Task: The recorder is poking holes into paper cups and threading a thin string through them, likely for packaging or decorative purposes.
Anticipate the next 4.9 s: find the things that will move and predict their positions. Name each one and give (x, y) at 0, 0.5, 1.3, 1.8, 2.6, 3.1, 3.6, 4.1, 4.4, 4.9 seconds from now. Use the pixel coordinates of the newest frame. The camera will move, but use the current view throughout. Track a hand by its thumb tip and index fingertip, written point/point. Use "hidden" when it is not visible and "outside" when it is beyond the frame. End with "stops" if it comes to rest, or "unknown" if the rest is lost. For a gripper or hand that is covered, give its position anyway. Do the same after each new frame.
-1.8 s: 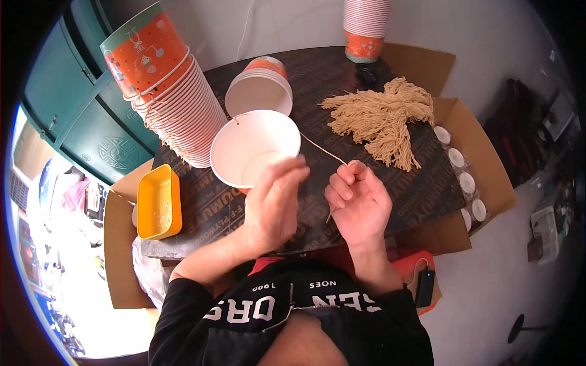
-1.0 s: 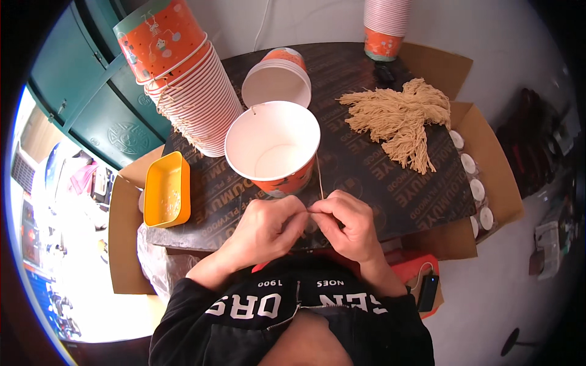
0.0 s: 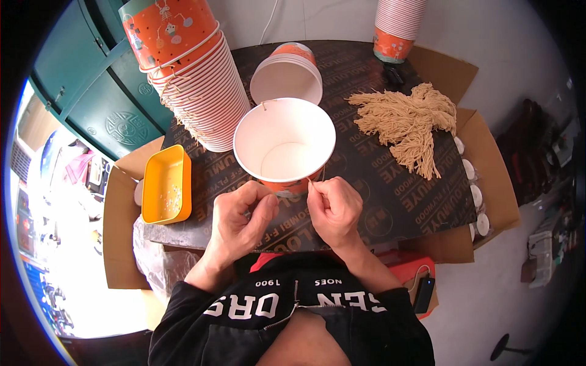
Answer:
thin beige string: (323, 176) (318, 174) (331, 163) (331, 155) (317, 136) (314, 129) (321, 129) (323, 132) (322, 133) (320, 135)
left hand: (269, 195)/(271, 206) (296, 171)/(308, 161) (296, 156)/(294, 162) (311, 162)/(310, 163) (320, 152)/(319, 163) (314, 143)/(319, 133) (319, 140)/(325, 129) (318, 143)/(326, 131) (316, 151)/(328, 141) (318, 170)/(328, 148)
right hand: (311, 186)/(318, 193) (311, 180)/(316, 186) (340, 160)/(342, 155) (337, 151)/(328, 133) (331, 159)/(330, 151) (318, 166)/(322, 154) (318, 165)/(321, 160) (323, 167)/(325, 164) (324, 172)/(327, 168) (326, 173)/(328, 170)

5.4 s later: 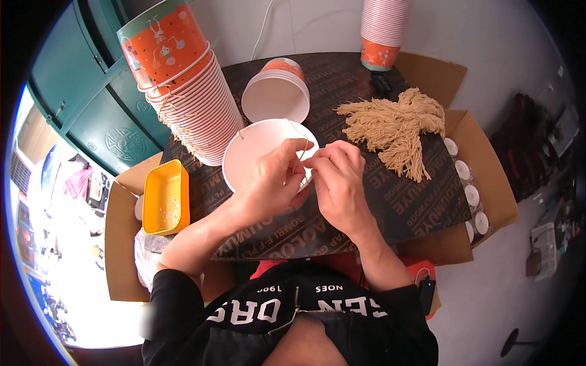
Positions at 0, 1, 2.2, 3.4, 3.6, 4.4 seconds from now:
thin beige string: (305, 146) (301, 148) (305, 150) (308, 161) stops
left hand: (298, 179)/(308, 148) (293, 177)/(296, 154) (294, 181)/(300, 167) (292, 194)/(293, 189) (292, 190)/(294, 186) (296, 201)/(296, 187)
right hand: (313, 172)/(308, 163) (307, 176)/(310, 174) (304, 187)/(309, 183) (305, 195)/(307, 191) (304, 197)/(306, 192) (307, 191)/(308, 194)

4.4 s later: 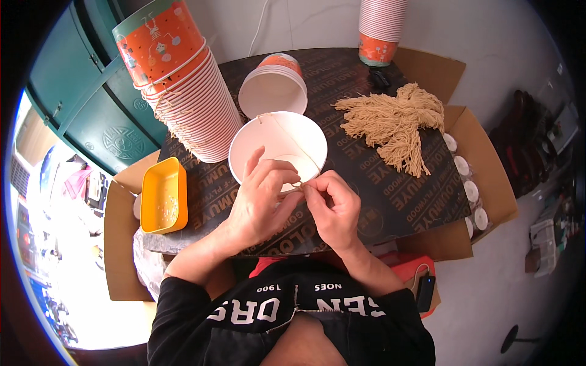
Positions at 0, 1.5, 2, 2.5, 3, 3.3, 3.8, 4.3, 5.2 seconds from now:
orange paper cup with white interior: (277, 153) (287, 157) (289, 155) (287, 157) (289, 156) (290, 154) (159, 178) (102, 22) (157, 38)
thin beige string: (309, 158) (322, 157) (325, 152) (314, 163) (308, 167) (304, 165) hidden hidden hidden
left hand: (295, 197)/(295, 182) (275, 198)/(279, 198) (261, 190)/(260, 173) (276, 191)/(279, 189) (268, 190)/(271, 188) (246, 160)/(236, 154) (109, 164)/(107, 156) outside (186, 13)/(179, 0)
right hand: (306, 187)/(307, 190) (319, 185)/(326, 190) (309, 192)/(318, 197) (305, 197)/(314, 197) (296, 209)/(305, 210) (284, 219)/(289, 216) (333, 220)/(328, 204) (346, 207)/(339, 205) unknown

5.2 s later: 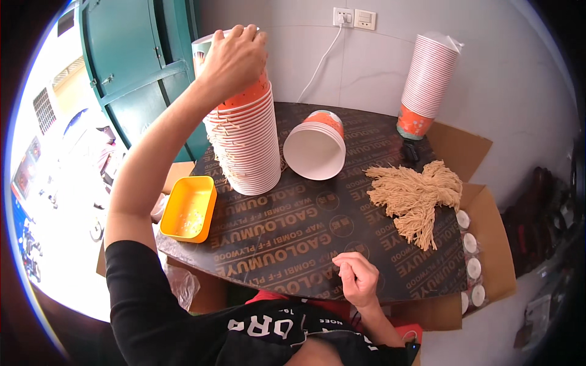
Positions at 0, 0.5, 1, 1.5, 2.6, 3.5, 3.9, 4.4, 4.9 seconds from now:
orange paper cup with white interior: (314, 153) (314, 153) (325, 157) (323, 164) (319, 188) (310, 224) stops
left hand: (259, 51)/(256, 36) (290, 139)/(291, 129) (303, 138)/(304, 133) (294, 156)/(295, 148) (294, 165)/(292, 150) (250, 192)/(256, 183) (250, 214)/(259, 212) (251, 222)/(257, 219) (287, 261)/(293, 246)

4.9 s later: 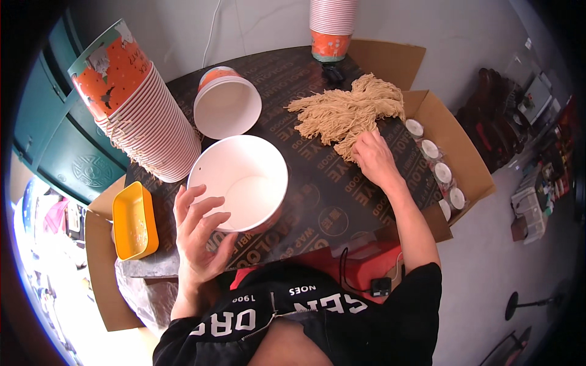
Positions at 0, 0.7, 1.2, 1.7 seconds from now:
orange paper cup with white interior: (239, 185) (227, 174) stops
left hand: (230, 235)/(226, 218) (207, 218)/(205, 207) (207, 215)/(206, 205) (212, 212)/(214, 205)
right hand: (357, 154)/(359, 150) (292, 210)/(299, 211) (283, 199)/(289, 199) (280, 196)/(285, 197)

